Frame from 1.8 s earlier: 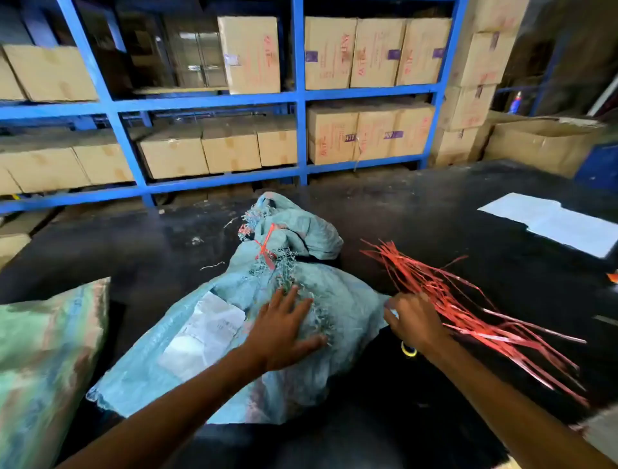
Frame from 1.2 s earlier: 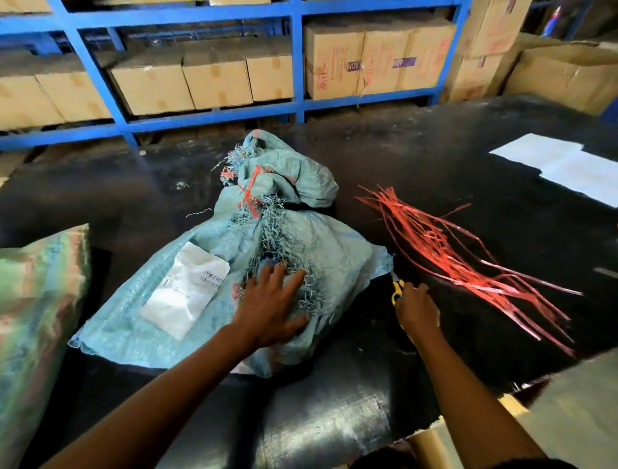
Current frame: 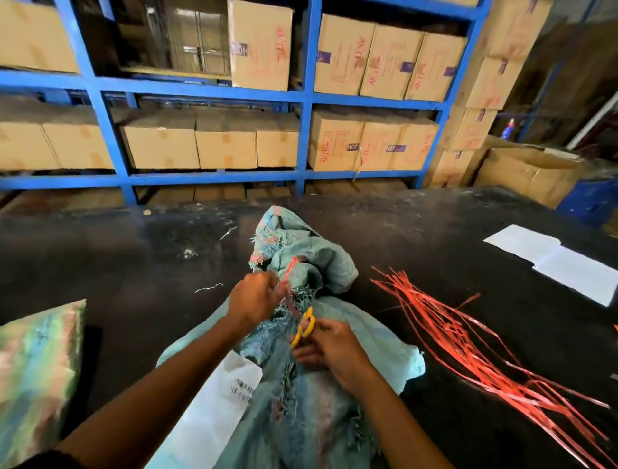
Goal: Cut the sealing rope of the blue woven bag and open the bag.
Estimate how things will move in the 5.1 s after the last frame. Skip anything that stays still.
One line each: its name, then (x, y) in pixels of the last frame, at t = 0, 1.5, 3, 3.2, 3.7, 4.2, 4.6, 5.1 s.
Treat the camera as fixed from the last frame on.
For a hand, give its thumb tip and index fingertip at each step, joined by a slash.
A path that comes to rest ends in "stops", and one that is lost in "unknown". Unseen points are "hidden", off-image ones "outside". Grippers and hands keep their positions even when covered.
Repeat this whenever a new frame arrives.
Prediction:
yellow-handled scissors: (302, 324) (298, 345) (437, 418) (437, 418) (437, 418) (437, 418) (437, 418) hidden
short red sealing rope: (289, 280) (268, 291) (276, 302) (344, 305) outside (477, 446) (477, 446) hidden
left hand: (285, 285)/(276, 290) (273, 304)/(270, 314) (282, 327)/(278, 324) (340, 386)/(321, 340) (353, 420)/(326, 369) (261, 401)/(239, 365) (245, 351)/(230, 317) (286, 336)/(272, 316)
right hand: (299, 320)/(294, 330) (290, 344)/(293, 356) (282, 300)/(288, 314) (350, 302)/(349, 317) (478, 443)/(493, 463) (347, 348)/(344, 340) (287, 345)/(287, 336) (325, 265)/(335, 273)

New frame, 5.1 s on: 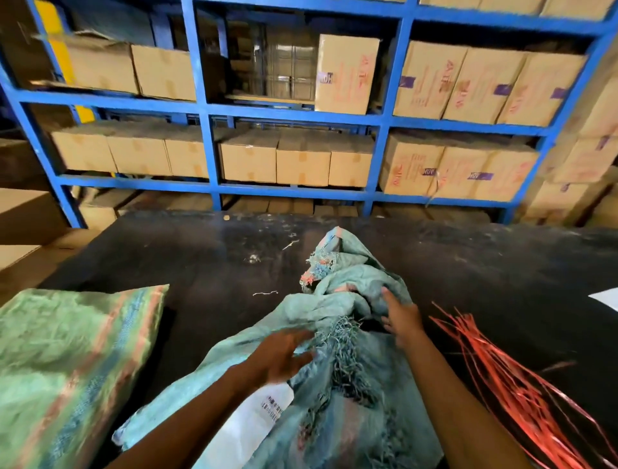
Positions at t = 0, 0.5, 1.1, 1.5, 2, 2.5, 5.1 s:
blue woven bag: (319, 363) (336, 342) (319, 308) (308, 304) (335, 314) (313, 387) (322, 368)
left hand: (323, 353)/(315, 331) (343, 296)/(338, 296) (304, 261)/(300, 241) (270, 226)/(294, 230) (236, 175)/(261, 196) (272, 351)/(255, 322) (240, 271)/(237, 280)
right hand: (376, 289)/(386, 300) (362, 283)/(358, 285) (326, 231)/(339, 201) (398, 211)/(391, 227) (374, 213)/(375, 188) (415, 283)/(381, 323) (440, 269)/(434, 275)

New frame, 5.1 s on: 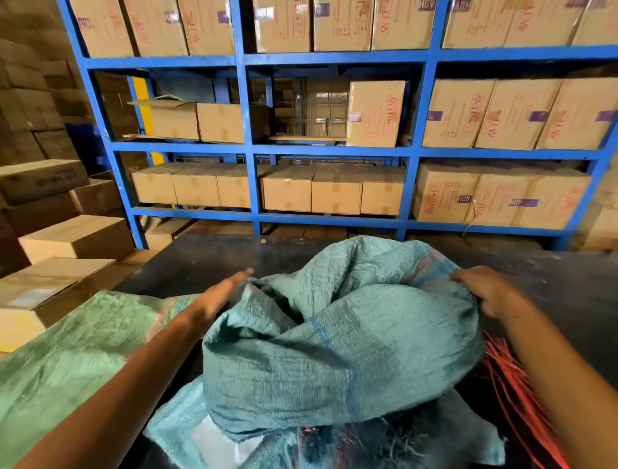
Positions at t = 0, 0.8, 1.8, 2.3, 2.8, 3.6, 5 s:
blue woven bag: (333, 367) (338, 337) (336, 371) (339, 366) (337, 373) (336, 380) (369, 366)
left hand: (261, 268)/(260, 279) (201, 221)/(220, 227) (185, 280)/(194, 278) (208, 285)/(202, 280) (224, 268)/(238, 279) (214, 296)/(209, 291) (253, 266)/(276, 292)
right hand: (447, 278)/(443, 285) (483, 233)/(478, 237) (488, 289)/(489, 290) (496, 287)/(498, 289) (466, 282)/(458, 292) (477, 309)/(482, 301) (507, 273)/(488, 274)

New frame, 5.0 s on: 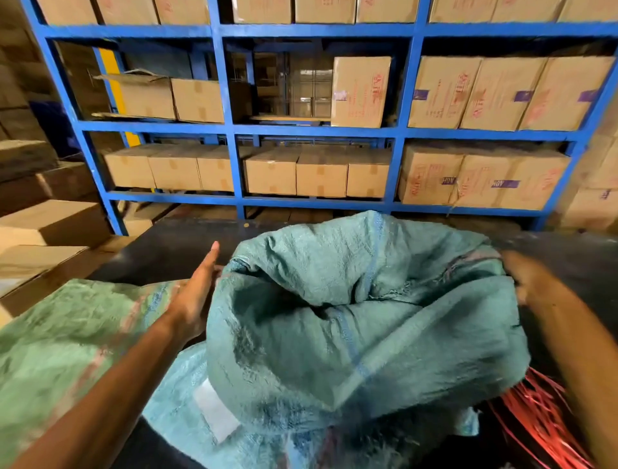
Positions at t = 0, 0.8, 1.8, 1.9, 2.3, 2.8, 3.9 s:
blue woven bag: (348, 348) (347, 349) (339, 349) (338, 353) (335, 359) (324, 368) (321, 366)
left hand: (227, 250)/(253, 277) (202, 264)/(211, 272) (233, 279)/(237, 285) (241, 296)/(240, 299) (268, 279)/(283, 294) (227, 297)/(233, 303) (231, 314)/(228, 309)
right hand: (486, 253)/(467, 254) (523, 239)/(492, 255) (480, 266)/(471, 273) (463, 298)/(472, 289) (435, 271)/(445, 285) (438, 316)/(437, 318) (407, 265)/(404, 289)

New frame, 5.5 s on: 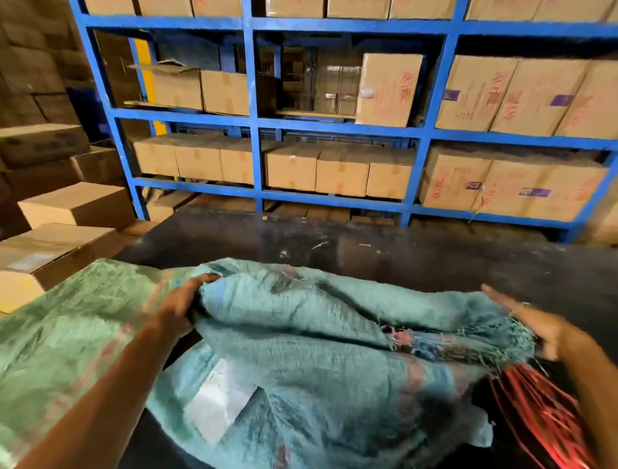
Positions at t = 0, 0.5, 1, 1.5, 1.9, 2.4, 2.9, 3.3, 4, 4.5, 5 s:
blue woven bag: (333, 363) (330, 357) (334, 375) (333, 359) (327, 358) (314, 353) (303, 363) (316, 354) (280, 380) stops
white shipping label: (220, 399) (220, 399) (220, 399) (220, 399) (220, 399) (199, 350) (160, 388) (123, 439) outside outside outside
left hand: (218, 275)/(222, 280) (211, 288)/(225, 289) (215, 323)/(209, 329) (197, 267)/(215, 276) (249, 289)/(233, 248) (257, 246)/(250, 226) (231, 277)/(246, 249) (211, 301)/(213, 278) outside outside outside
right hand: (468, 289)/(462, 308) (452, 264)/(432, 271) (486, 322)/(495, 333) (488, 300)/(475, 307) (438, 272)/(456, 275) (253, 339)/(256, 333) (245, 377)/(244, 380) outside outside outside outside

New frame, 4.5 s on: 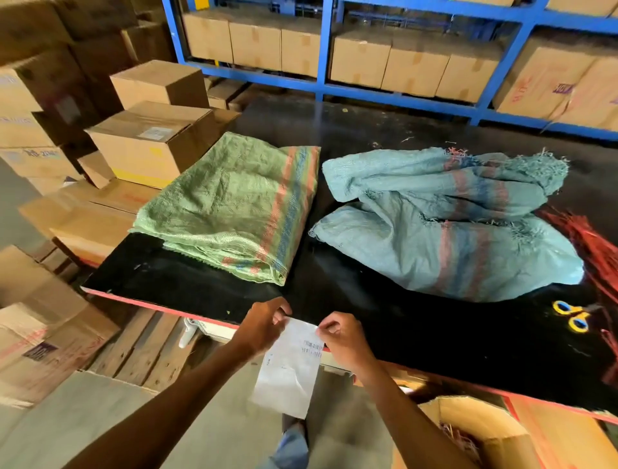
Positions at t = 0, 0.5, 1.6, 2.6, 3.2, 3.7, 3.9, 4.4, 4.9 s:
blue woven bag: (444, 222) (444, 222) (444, 222) (458, 220) (450, 233) (474, 213) (460, 228) (448, 226) (464, 230)
left hand: (288, 317)/(289, 314) (278, 358)/(285, 335) (390, 189)/(393, 157) (422, 218)/(427, 213) (387, 195)/(374, 213) (381, 180)/(394, 174) (376, 193)/(377, 205) (368, 180)/(363, 187) (357, 174)/(355, 190)
right hand: (319, 333)/(317, 333) (315, 333)/(319, 317) (482, 189)/(481, 181) (495, 243)/(487, 223) (497, 199)/(514, 197) (559, 218)/(556, 212) (549, 227)/(556, 222) (533, 185)/(529, 195) (586, 193)/(591, 205)

